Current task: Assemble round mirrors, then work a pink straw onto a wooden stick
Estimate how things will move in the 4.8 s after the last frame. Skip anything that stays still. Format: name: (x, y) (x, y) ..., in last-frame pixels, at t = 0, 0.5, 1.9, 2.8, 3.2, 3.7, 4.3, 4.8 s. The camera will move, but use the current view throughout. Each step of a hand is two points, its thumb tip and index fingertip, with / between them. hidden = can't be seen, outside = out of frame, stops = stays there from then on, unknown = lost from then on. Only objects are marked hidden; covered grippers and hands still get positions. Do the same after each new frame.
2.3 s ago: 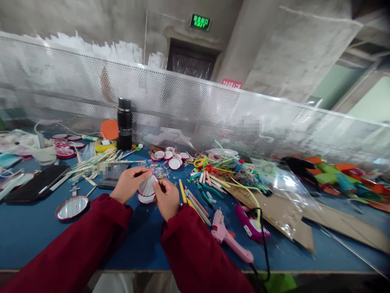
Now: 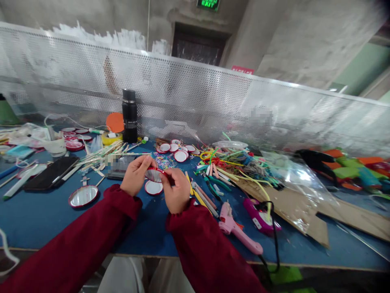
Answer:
round mirror with red rim: (155, 174) (159, 173) (163, 172) (160, 176) (159, 177) (156, 180) stops
left hand: (153, 156)/(155, 167) (153, 160)/(157, 166) (158, 171)/(160, 169) (159, 166)/(162, 163) (161, 169)/(162, 165) (158, 168)/(158, 169) (158, 166)/(156, 168) (161, 166)/(159, 170)
right hand: (162, 173)/(161, 175) (167, 172)/(163, 171) (169, 171)/(164, 170) (168, 169)/(166, 170) (167, 170)/(165, 172) (163, 173)/(161, 175) stops

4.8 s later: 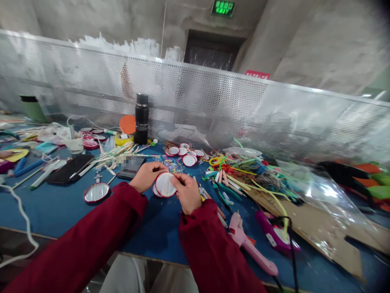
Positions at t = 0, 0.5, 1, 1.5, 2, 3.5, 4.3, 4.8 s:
round mirror with red rim: (166, 185) (171, 179) (175, 176) (174, 176) (174, 176) (165, 185) (168, 182) (164, 176)
left hand: (169, 170)/(167, 173) (165, 182)/(167, 183) (171, 186)/(164, 188) stops
right hand: (171, 176)/(169, 178) (177, 173)/(177, 176) (182, 170)/(181, 174) (181, 171)/(180, 173) (181, 171)/(179, 173) (170, 176)/(169, 180) (175, 175)/(174, 176) (169, 179)/(170, 171)

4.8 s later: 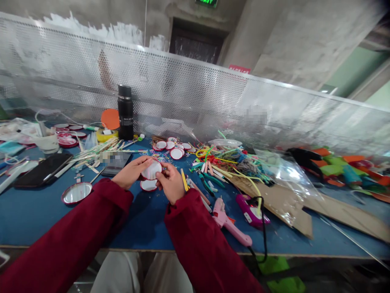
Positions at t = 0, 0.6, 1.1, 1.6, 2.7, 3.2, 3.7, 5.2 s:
round mirror with red rim: (151, 169) (140, 160) (145, 163) (137, 157) (137, 159) (141, 174) hidden hidden
left hand: (156, 162)/(156, 162) (137, 151)/(142, 151) (140, 153)/(148, 152) (141, 154)/(137, 151) (128, 151)/(136, 148) (147, 155)/(150, 161) unknown
right hand: (156, 172)/(157, 164) (185, 157)/(184, 158) (182, 158)/(181, 159) (182, 158)/(181, 159) (154, 150)/(155, 148) (161, 155)/(161, 154) (160, 157)/(160, 157) (156, 165)/(156, 165)

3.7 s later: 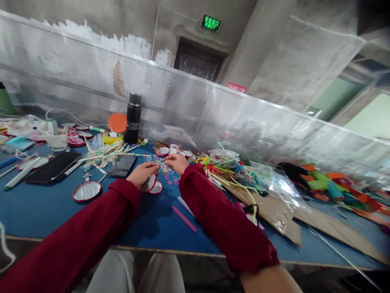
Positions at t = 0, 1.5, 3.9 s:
right hand: (165, 162)/(165, 162) (163, 169)/(162, 169) (156, 187)/(162, 164)

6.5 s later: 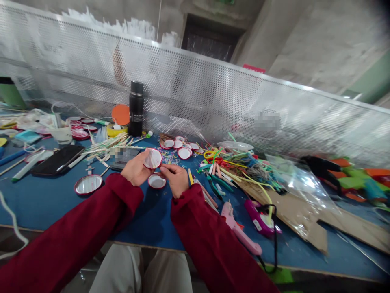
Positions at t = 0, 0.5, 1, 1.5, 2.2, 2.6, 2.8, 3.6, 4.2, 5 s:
round mirror with red rim: (153, 159) (158, 159) (161, 156) (165, 164) (170, 162) (168, 164) (173, 160) (173, 159) (167, 163) (167, 163)
left hand: (149, 148)/(152, 150) (157, 153)/(158, 154) (160, 156)/(159, 151) (164, 159)/(164, 152) (163, 158)/(164, 156) (163, 159)/(162, 155) (166, 162)/(166, 160) (169, 168)/(170, 160) (162, 157)/(163, 157) (163, 158)/(163, 158)
right hand: (160, 167)/(159, 166) (160, 167)/(162, 168) (166, 162)/(167, 165) (169, 160)/(171, 165) (177, 160)/(178, 164) (175, 160)/(177, 165) (178, 160)/(180, 163) (178, 159)/(179, 163) (171, 164)/(173, 168) (172, 163)/(173, 168)

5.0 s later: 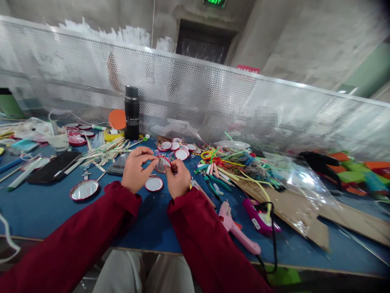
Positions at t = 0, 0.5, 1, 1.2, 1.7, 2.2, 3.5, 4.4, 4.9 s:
left hand: (157, 160)/(158, 160) (157, 160)/(158, 163) (154, 156)/(155, 159) (155, 156)/(156, 158) (152, 156)/(157, 156) (151, 153)/(159, 156) (158, 160)/(161, 159) (156, 158)/(160, 162) (152, 155)/(158, 157)

